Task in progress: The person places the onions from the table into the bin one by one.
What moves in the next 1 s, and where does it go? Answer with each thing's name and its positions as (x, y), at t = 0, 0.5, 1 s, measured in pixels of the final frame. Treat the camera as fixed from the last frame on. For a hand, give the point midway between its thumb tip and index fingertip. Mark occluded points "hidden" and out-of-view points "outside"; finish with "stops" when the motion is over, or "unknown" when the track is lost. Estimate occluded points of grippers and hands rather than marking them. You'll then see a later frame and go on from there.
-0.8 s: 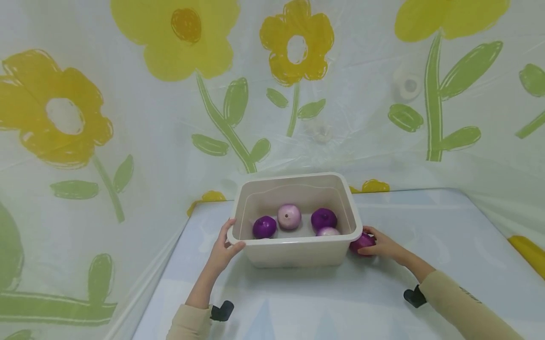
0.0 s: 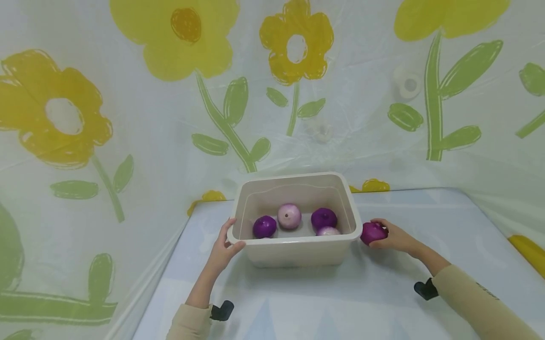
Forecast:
purple onion: (374, 233) (383, 203) (375, 174)
right hand: (370, 234) (380, 205) (372, 174)

